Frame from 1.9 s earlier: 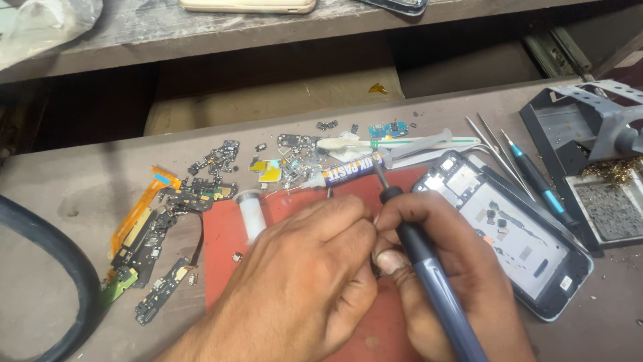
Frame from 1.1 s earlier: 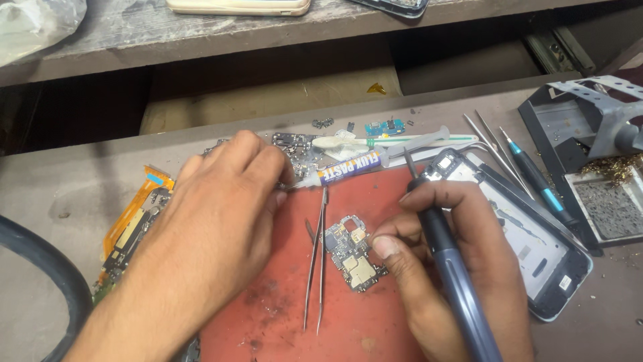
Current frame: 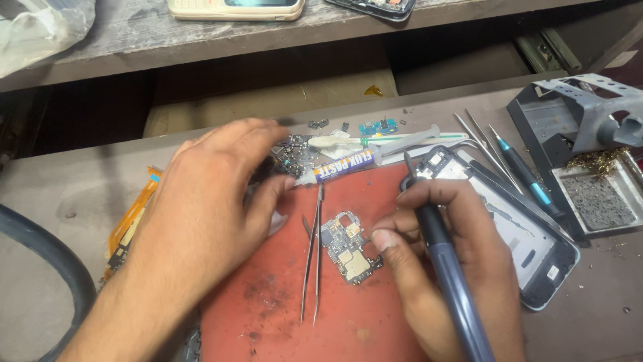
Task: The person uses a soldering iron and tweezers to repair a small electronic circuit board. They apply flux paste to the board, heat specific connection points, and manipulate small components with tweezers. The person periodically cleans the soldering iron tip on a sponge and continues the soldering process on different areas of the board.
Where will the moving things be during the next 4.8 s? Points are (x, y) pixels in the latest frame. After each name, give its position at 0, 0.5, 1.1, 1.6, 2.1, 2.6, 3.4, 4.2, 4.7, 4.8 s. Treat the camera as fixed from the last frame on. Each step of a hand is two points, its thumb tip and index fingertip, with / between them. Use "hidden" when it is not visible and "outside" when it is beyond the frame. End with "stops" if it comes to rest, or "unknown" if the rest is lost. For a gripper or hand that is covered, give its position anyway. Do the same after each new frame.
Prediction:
blue-handled soldering iron: (442, 257) (453, 249) (448, 251) (512, 255) (559, 280) (534, 279) (525, 281) (521, 286) (511, 281) (511, 281)
metal tweezers: (314, 249) (314, 249) (314, 249) (314, 249) (314, 249) (314, 249) (314, 249) (263, 208) (313, 210) (318, 209)
small phone circuit board with gold shields: (349, 247) (349, 247) (356, 255) (360, 253) (364, 239) (362, 229) (358, 232) stops
left hand: (285, 180)/(288, 133) (367, 240)/(373, 205) (332, 234)/(339, 221) (371, 290)/(348, 212) (330, 273)/(381, 197) (360, 266)/(352, 183) (315, 269)/(288, 247) (275, 243)/(259, 233) (331, 232)/(332, 199) (333, 232)/(334, 200)
right hand: (381, 234)/(402, 203) (391, 230)/(413, 195) (387, 236)/(409, 199) (443, 223)/(475, 187) (474, 238)/(516, 196) (457, 242)/(485, 209) (449, 249)/(478, 213) (444, 251)/(472, 215) stops

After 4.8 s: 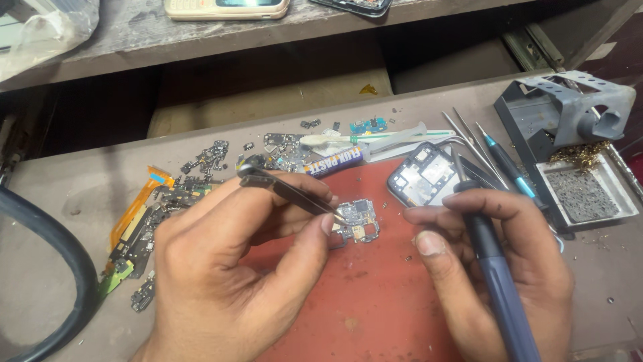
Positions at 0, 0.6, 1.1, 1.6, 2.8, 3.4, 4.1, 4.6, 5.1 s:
blue-handled soldering iron: (493, 268) (493, 263) (469, 278) (469, 286) (457, 311) (457, 320) (452, 318) (449, 319) (446, 316)
metal tweezers: (293, 194) (282, 176) (272, 171) (288, 168) (296, 185) (313, 212) stops
left hand: (316, 221)/(316, 190) (307, 203)/(308, 190) (294, 198)/(301, 187) (306, 200)/(312, 197) (301, 219)/(303, 199) (310, 235)/(305, 211) (311, 230)/(298, 210) stops
right hand: (431, 237)/(453, 203) (446, 222)/(456, 171) (416, 247)/(427, 221) (416, 254)/(426, 238) (385, 278)/(395, 248) (391, 284)/(397, 256) (388, 284)/(396, 254) (385, 286)/(393, 257) (384, 284)/(391, 252)

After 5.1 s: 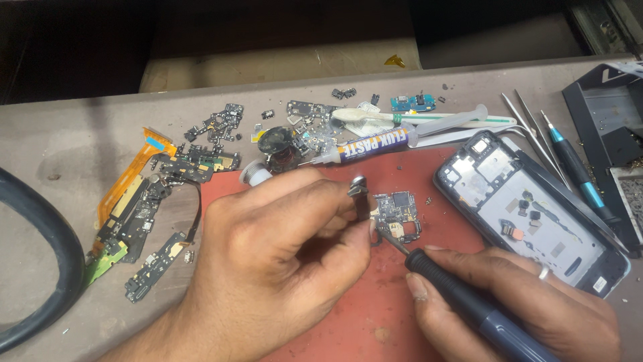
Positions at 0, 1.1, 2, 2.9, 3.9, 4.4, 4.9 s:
blue-handled soldering iron: (498, 329) (496, 327) (491, 328) (487, 329) stops

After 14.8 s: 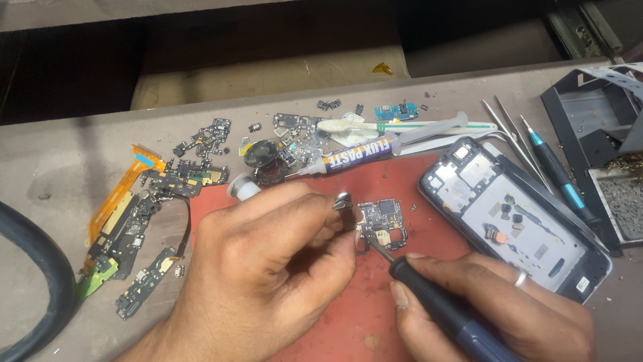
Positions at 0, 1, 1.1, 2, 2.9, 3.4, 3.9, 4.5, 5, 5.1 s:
blue-handled soldering iron: (473, 337) (479, 334) (481, 335) (506, 318) (519, 305) (567, 302) outside outside (633, 346) (626, 346)
metal tweezers: (347, 212) (335, 206) (330, 203) (264, 161) (305, 189) (338, 194) (424, 198) (391, 172) (329, 265) (326, 261)
small phone circuit board with gold shields: (377, 225) (377, 225) (377, 225) (377, 225) (377, 225) (377, 225) (400, 224) (396, 204) (357, 242) (357, 243)
left hand: (347, 238)/(336, 220) (342, 233)/(330, 222) (339, 232)/(327, 225) (287, 194)/(294, 168) (324, 212)/(313, 166) (313, 229)/(332, 211) (393, 236)/(387, 208) (396, 201)/(369, 196) (319, 270)/(330, 227) (313, 271)/(327, 229)
right hand: (409, 290)/(417, 262) (412, 285)/(421, 260) (414, 285)/(423, 256) (425, 280)/(436, 255) (433, 273)/(435, 242) (475, 269)/(467, 254) (585, 300)/(582, 278) (594, 295)/(587, 268) (528, 290)/(523, 263) (525, 287)/(520, 261)

